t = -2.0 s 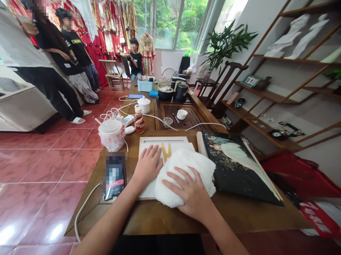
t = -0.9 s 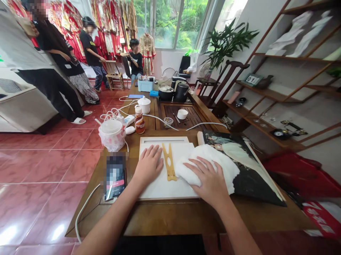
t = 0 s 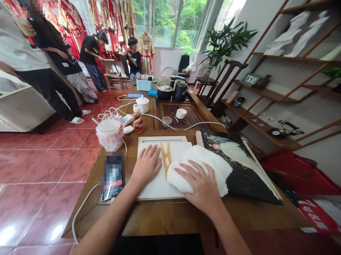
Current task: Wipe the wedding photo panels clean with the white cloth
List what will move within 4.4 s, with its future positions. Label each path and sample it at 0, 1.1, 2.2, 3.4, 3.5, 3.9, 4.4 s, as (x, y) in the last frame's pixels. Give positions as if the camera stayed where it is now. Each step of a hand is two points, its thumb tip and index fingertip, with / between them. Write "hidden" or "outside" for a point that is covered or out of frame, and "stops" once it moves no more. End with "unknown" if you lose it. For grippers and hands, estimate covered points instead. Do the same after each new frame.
white cloth: (199, 170) (189, 172) (203, 171) (177, 177) (184, 174) (195, 171) (198, 172)
right hand: (180, 188)/(175, 170) (171, 196)/(164, 178) (183, 185)/(179, 169) (162, 204)/(156, 185) (169, 197)/(164, 179) (176, 189)/(172, 173) (180, 186)/(176, 171)

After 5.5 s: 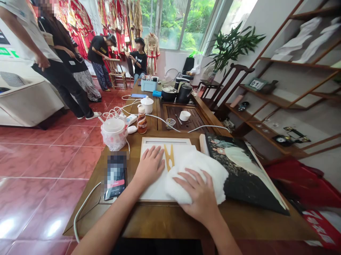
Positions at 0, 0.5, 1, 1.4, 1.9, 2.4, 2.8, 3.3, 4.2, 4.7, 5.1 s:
white cloth: (197, 177) (202, 176) (183, 180) (212, 177) (193, 180) (207, 185) (210, 190) (211, 192) (197, 155) (193, 153) (192, 155)
right hand: (176, 196)/(174, 179) (184, 192)/(181, 177) (164, 203)/(161, 185) (191, 187)/(189, 175) (174, 201)/(171, 183) (182, 200)/(181, 185) (185, 204)/(183, 190) (184, 203)/(183, 190) (177, 165)/(176, 154) (179, 168)/(173, 158) (183, 173)/(174, 162)

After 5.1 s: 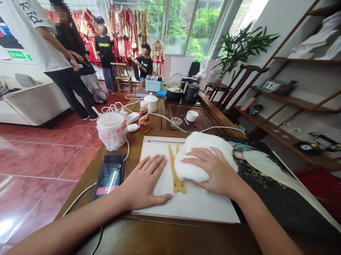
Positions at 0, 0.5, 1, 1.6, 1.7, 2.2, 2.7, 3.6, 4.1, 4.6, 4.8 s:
white cloth: (205, 157) (205, 160) (208, 158) (207, 158) (206, 161) (207, 160) (207, 160) (200, 165) (196, 169) (197, 169) (203, 162)
right hand: (193, 181)/(181, 165) (196, 181)/(181, 168) (196, 178)/(183, 167) (196, 178)/(183, 166) (195, 182)/(180, 169) (195, 181)/(181, 168) (195, 181)/(182, 167) (191, 187)/(178, 171) (188, 193)/(174, 176) (187, 197)/(174, 178) (191, 188)/(180, 168)

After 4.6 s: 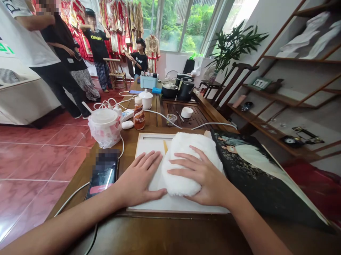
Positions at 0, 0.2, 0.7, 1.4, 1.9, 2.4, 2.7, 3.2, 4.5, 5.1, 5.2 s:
white cloth: (192, 164) (198, 157) (200, 156) (201, 154) (201, 154) (193, 162) (198, 157) (194, 162) (203, 155) stops
right hand: (182, 191)/(170, 173) (186, 182)/(175, 163) (190, 178)/(177, 161) (191, 173)/(179, 161) (190, 174)/(178, 160) (183, 189)/(168, 173) (189, 179)/(176, 165) (186, 186)/(172, 173) (191, 175)/(179, 163) (191, 177)/(179, 166) (190, 178)/(179, 166)

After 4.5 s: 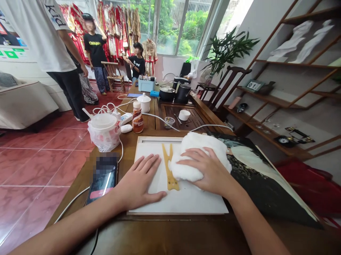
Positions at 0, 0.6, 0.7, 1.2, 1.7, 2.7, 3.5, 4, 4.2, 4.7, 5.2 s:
white cloth: (200, 157) (200, 159) (202, 158) (204, 157) (205, 158) (198, 163) (202, 159) (203, 159) (193, 168) stops
right hand: (189, 177)/(177, 166) (189, 180)/(177, 168) (188, 180)/(177, 168) (189, 178)/(179, 166) (189, 177)/(180, 166) (186, 184)/(174, 172) (187, 179)/(178, 168) (188, 180)/(178, 168) (183, 190)/(170, 177) (181, 189)/(168, 175) (181, 191)/(168, 177)

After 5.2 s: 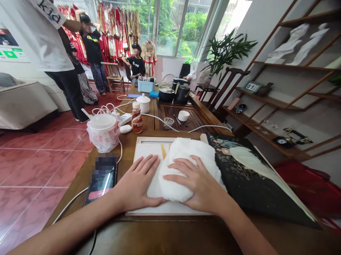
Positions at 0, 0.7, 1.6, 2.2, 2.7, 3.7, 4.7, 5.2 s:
white cloth: (190, 169) (201, 159) (190, 169) (191, 165) (191, 169) stops
right hand: (179, 191)/(167, 177) (186, 177)/(176, 165) (181, 188)/(166, 175) (182, 190)/(169, 169) (180, 195)/(165, 178) (179, 194)/(164, 180) (178, 193)/(165, 179) (178, 190)/(166, 177)

